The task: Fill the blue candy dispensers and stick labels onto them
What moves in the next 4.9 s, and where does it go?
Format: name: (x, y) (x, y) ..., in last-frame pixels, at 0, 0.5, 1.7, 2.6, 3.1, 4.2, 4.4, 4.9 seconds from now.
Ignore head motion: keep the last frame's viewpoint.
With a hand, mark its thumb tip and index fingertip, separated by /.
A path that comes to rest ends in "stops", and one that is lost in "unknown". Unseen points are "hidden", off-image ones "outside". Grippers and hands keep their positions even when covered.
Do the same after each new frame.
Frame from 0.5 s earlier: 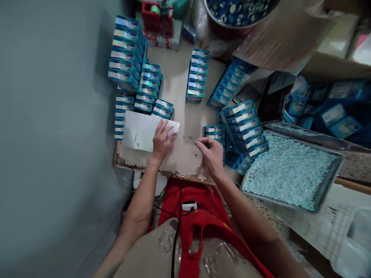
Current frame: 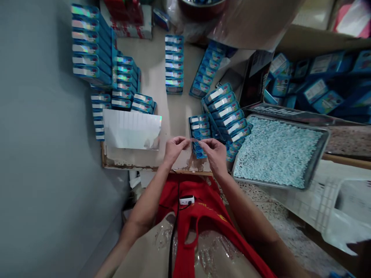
holographic label sheet: (132, 130) (132, 130) (132, 130) (134, 136) (135, 137) (190, 145) (195, 152) (189, 156)
small holographic label strip: (194, 140) (198, 134) (200, 136) stops
left hand: (191, 139)/(189, 143) (195, 133)/(192, 138) (161, 135)/(161, 135) (118, 135)/(107, 127) (114, 138)/(101, 131) (165, 153)/(158, 144) (166, 155)/(161, 147) (156, 160)/(151, 160)

